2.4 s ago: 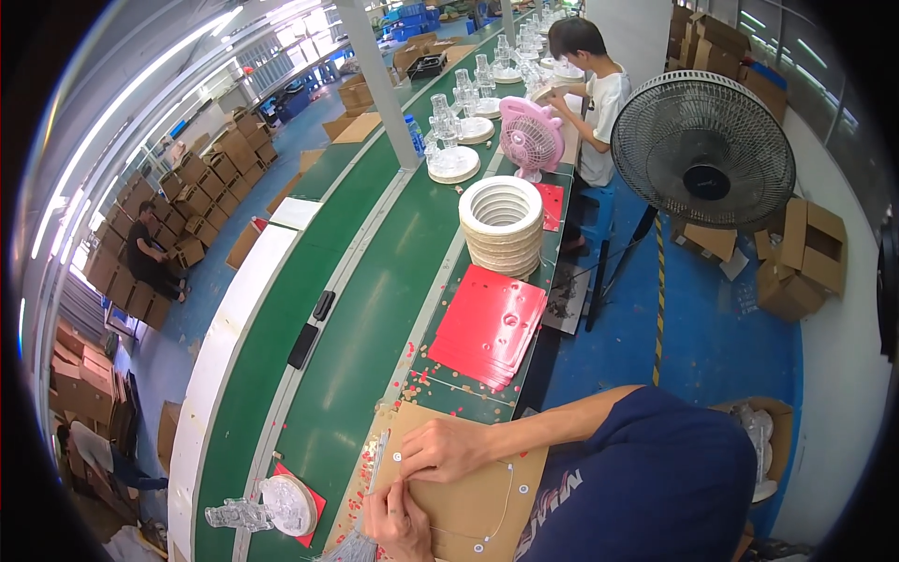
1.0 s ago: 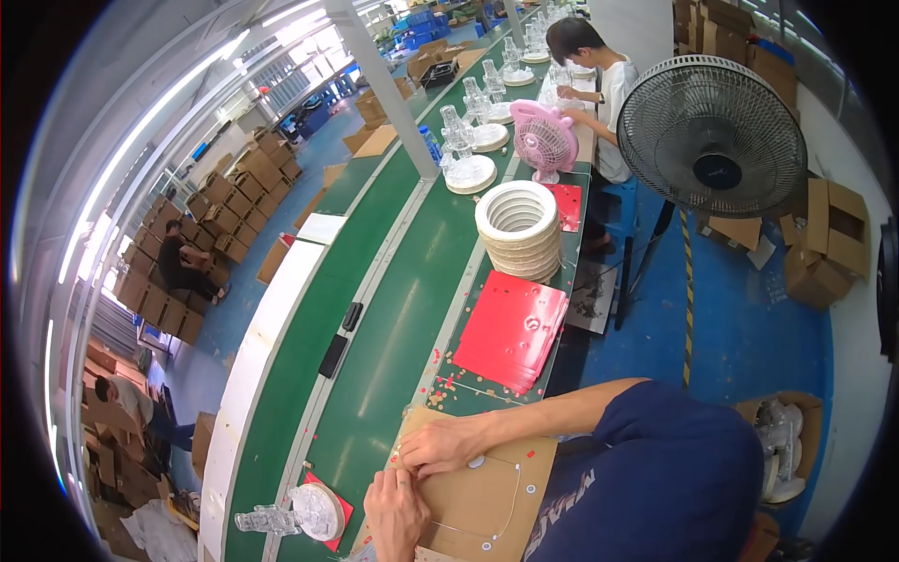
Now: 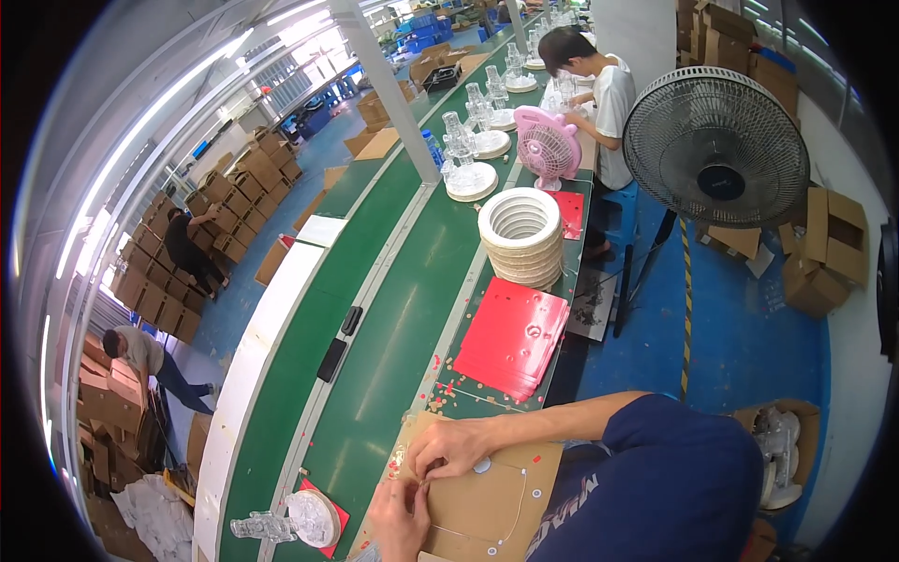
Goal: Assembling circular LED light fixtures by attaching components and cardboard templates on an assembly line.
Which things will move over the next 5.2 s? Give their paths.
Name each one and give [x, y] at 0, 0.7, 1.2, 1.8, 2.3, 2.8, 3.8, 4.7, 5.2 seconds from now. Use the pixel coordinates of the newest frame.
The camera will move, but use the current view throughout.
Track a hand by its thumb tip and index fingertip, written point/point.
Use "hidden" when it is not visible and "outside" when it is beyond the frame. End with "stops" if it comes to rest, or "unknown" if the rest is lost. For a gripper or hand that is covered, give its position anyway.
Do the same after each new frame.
silver twist tie: [518, 516] [517, 514] [514, 511] [515, 504] [506, 504] [497, 507] [503, 501] [507, 507] [503, 511]
left hand: [423, 488]/[413, 491] [417, 487]/[414, 486] [417, 495]/[413, 491] [432, 485]/[423, 485] [435, 476]/[424, 479] [404, 488]/[392, 482] [409, 489]/[405, 483] [421, 492]/[409, 474] [425, 497]/[414, 482]

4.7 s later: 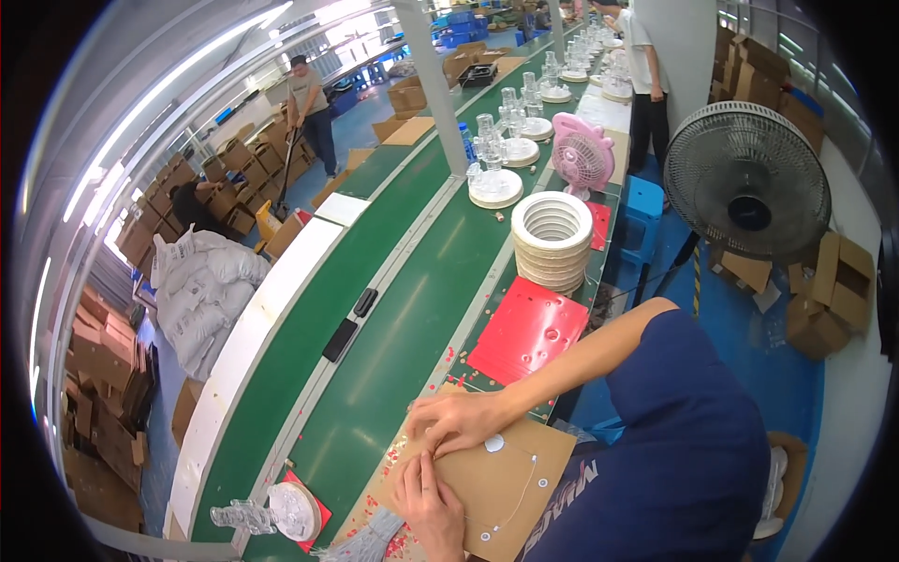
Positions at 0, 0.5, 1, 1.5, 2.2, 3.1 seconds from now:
red and brown cardboard template: [480, 475] [474, 483] [473, 489] stops
silver twist tie: [521, 499] [514, 504] [512, 509] [509, 513] stops
right hand: [436, 456]/[436, 448] [435, 466]/[433, 452] [440, 466]/[434, 461] [432, 467]/[412, 458] [429, 463]/[404, 456] [448, 453]/[425, 444]

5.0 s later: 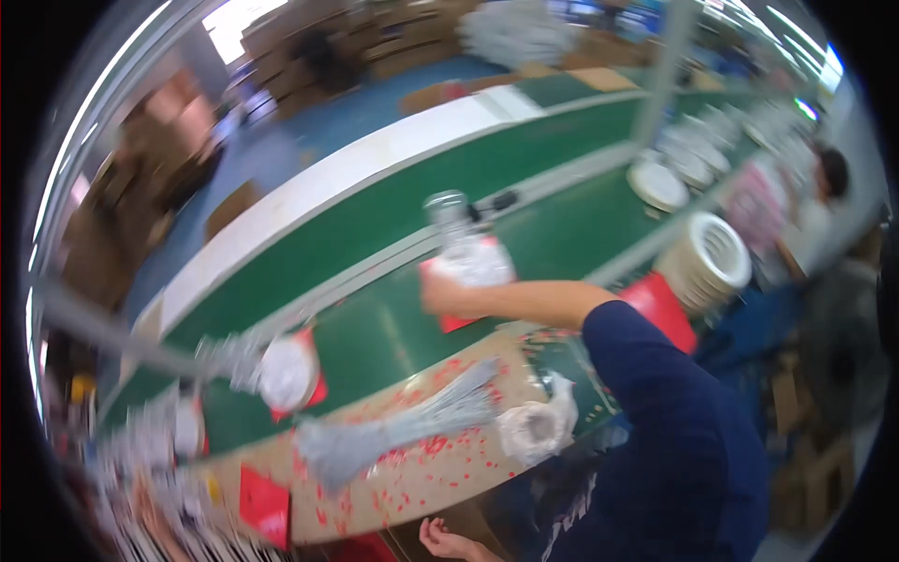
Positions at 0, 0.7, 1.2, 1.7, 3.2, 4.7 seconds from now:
red and brown cardboard template: [459, 302] [484, 282] stops
clear lamp with round white base: [662, 177] [705, 156] [714, 148] [691, 364] [764, 521] [801, 481]
left hand: [434, 524]/[431, 515] [517, 408]/[510, 399] [554, 368]/[556, 361] [487, 397]/[536, 363] [535, 430]/[514, 388] [584, 455]/[568, 469]
right hand: [444, 306]/[445, 301] [700, 138]/[713, 116] [690, 125]/[696, 108] [785, 339]/[809, 316] [625, 464]/[603, 453] [621, 477]/[619, 461]

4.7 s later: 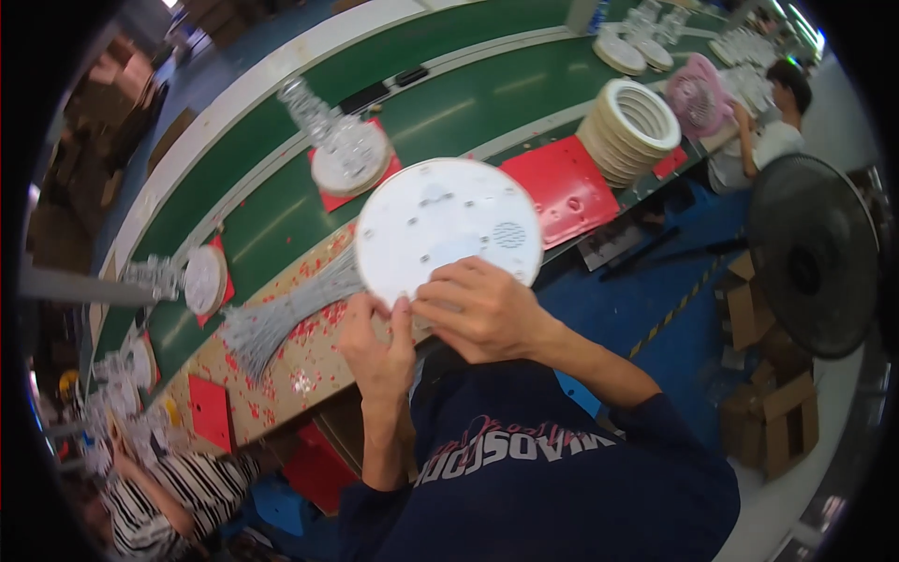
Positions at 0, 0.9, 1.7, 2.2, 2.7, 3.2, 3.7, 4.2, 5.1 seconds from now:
clear lamp with round white base: [448, 240] [421, 263] [435, 243] [443, 238] [404, 258] [369, 277] hidden hidden hidden
red and brown cardboard template: [565, 190] [549, 192] [559, 187] [630, 133] [457, 258] [454, 258] [445, 250] [439, 255] [446, 258]
left hand: [400, 302]/[385, 317] [385, 342]/[403, 341] [401, 320]/[416, 320] [420, 309]/[435, 324] [402, 335]/[408, 317] [410, 318]/[432, 318] [399, 315]/[430, 335] [407, 324]/[429, 349] [396, 261]/[372, 221]
right hand: [441, 327]/[419, 302] [524, 236]/[550, 218] [519, 249]/[533, 215] [684, 67]/[673, 65] [325, 201]/[324, 198] [366, 175]/[358, 162] [449, 230]/[419, 197] [448, 232]/[413, 204] [450, 246]/[412, 221]

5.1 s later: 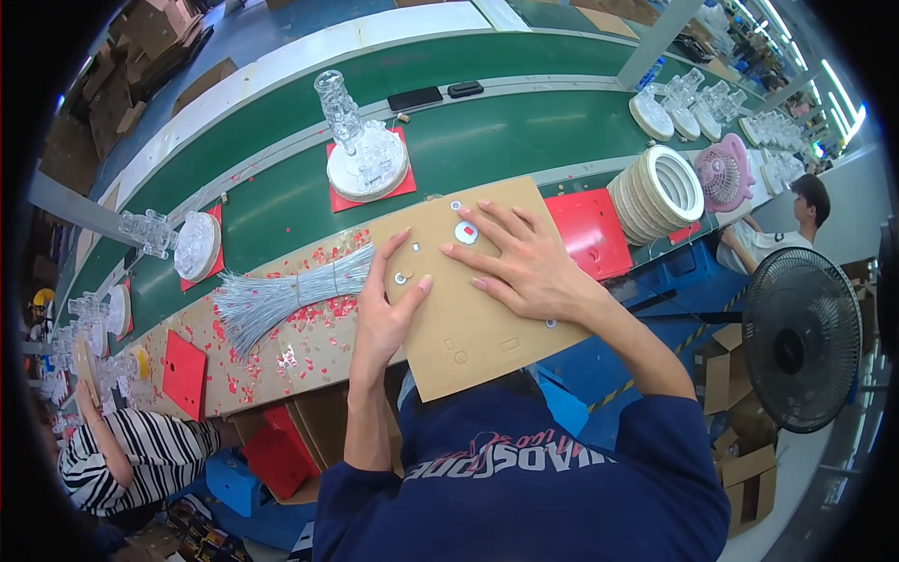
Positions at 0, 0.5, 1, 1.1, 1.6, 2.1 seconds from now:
red and brown cardboard template: [475, 288] [476, 286] [482, 282] [483, 281] [487, 275] [490, 276]
left hand: [425, 280]/[408, 234] [429, 281]/[407, 233] [472, 297]/[483, 242] [473, 296]/[485, 242] [477, 293]/[488, 237] [489, 336]/[500, 264]
right hand: [480, 277]/[449, 245] [515, 271]/[519, 198] [517, 260]/[520, 202] [526, 260]/[523, 213] [561, 296]/[562, 265] [545, 331]/[536, 288]

